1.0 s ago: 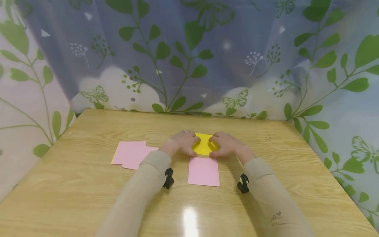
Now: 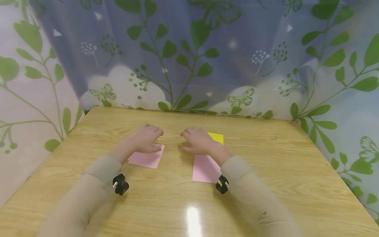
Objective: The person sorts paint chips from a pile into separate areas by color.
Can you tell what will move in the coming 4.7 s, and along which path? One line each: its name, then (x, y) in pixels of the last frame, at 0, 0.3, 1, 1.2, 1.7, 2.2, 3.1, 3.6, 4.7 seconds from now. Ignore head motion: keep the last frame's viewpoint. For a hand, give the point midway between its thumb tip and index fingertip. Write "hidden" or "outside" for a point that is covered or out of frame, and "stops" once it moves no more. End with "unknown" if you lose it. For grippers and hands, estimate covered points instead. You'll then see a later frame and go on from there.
pink paint chip: (147, 157) (147, 157) (145, 156) (147, 156) (147, 155) (148, 154) (149, 150) (162, 148) (196, 154)
left hand: (163, 141) (152, 145) (144, 152) (147, 152) (147, 153) (147, 152) (146, 152) (158, 151) (191, 155)
right hand: (182, 141) (170, 144) (156, 154) (156, 154) (158, 154) (159, 154) (161, 149) (170, 149) (198, 156)

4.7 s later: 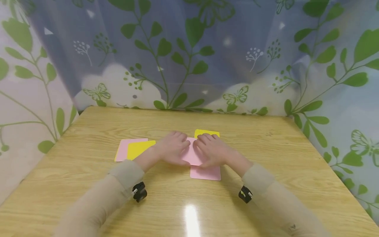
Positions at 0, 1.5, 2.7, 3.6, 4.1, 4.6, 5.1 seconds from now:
pink paint chip: (193, 151) (208, 164) (202, 159) stops
left hand: (188, 153) (202, 165) (174, 150) (139, 150) stops
right hand: (195, 153) (208, 165) (191, 149) (162, 144) (153, 146) (152, 151) (151, 151)

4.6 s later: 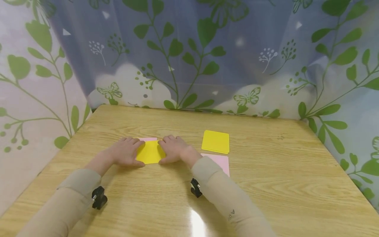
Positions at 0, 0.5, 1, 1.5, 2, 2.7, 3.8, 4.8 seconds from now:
yellow paint chip: (150, 152) (151, 151) (152, 152) (151, 151) (150, 150) (150, 152) (150, 152) (160, 146)
left hand: (147, 151) (149, 151) (151, 151) (151, 150) (151, 149) (150, 151) (153, 151) (161, 147)
right hand: (161, 150) (161, 151) (161, 150) (160, 150) (158, 149) (157, 149) (156, 151) (167, 145)

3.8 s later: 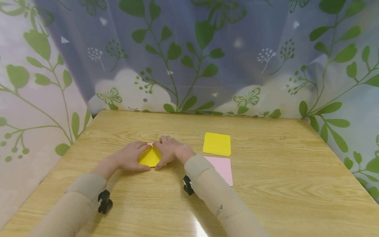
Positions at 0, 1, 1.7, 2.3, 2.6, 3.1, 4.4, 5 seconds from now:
yellow paint chip: (150, 156) (162, 150) (182, 142) (206, 141) (214, 141) (219, 140) (218, 144) (218, 144)
left hand: (153, 155) (161, 151) (177, 143) (199, 142) (202, 143) (207, 141) (198, 140) (170, 140)
right hand: (156, 155) (168, 149) (189, 142) (208, 142) (216, 142) (221, 141) (217, 137) (196, 136)

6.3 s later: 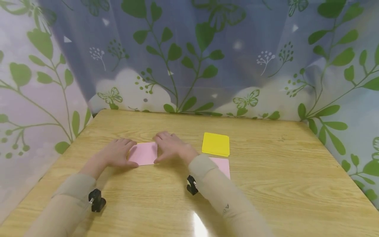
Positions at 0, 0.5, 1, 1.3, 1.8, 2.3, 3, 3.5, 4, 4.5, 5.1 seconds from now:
pink paint chip: (143, 153) (142, 154) (143, 154) (143, 154) (142, 154) (141, 154) (140, 154) (142, 154) (142, 153) (144, 153) (151, 151)
left hand: (140, 151) (142, 153) (143, 152) (143, 153) (141, 155) (139, 157) (138, 158) (144, 154) (145, 154) (146, 153) (152, 151)
right hand: (156, 148) (152, 151) (152, 151) (152, 151) (151, 151) (151, 152) (150, 153) (151, 153) (150, 153) (150, 152) (158, 151)

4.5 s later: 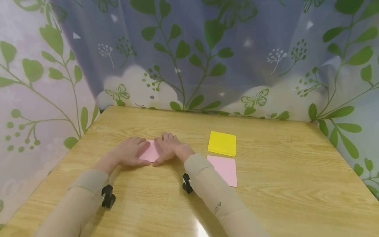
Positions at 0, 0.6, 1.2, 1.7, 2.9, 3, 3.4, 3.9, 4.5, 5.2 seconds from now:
pink paint chip: (150, 151) (157, 149) (169, 149) (180, 150) (210, 157) (212, 160) (221, 166) (221, 170) stops
left hand: (153, 151) (158, 149) (169, 149) (178, 151) (203, 160) (205, 162) (215, 167) (217, 169) (215, 166) (185, 149)
right hand: (156, 150) (164, 149) (174, 149) (188, 149) (217, 160) (218, 161) (226, 167) (227, 170) (225, 166) (211, 148)

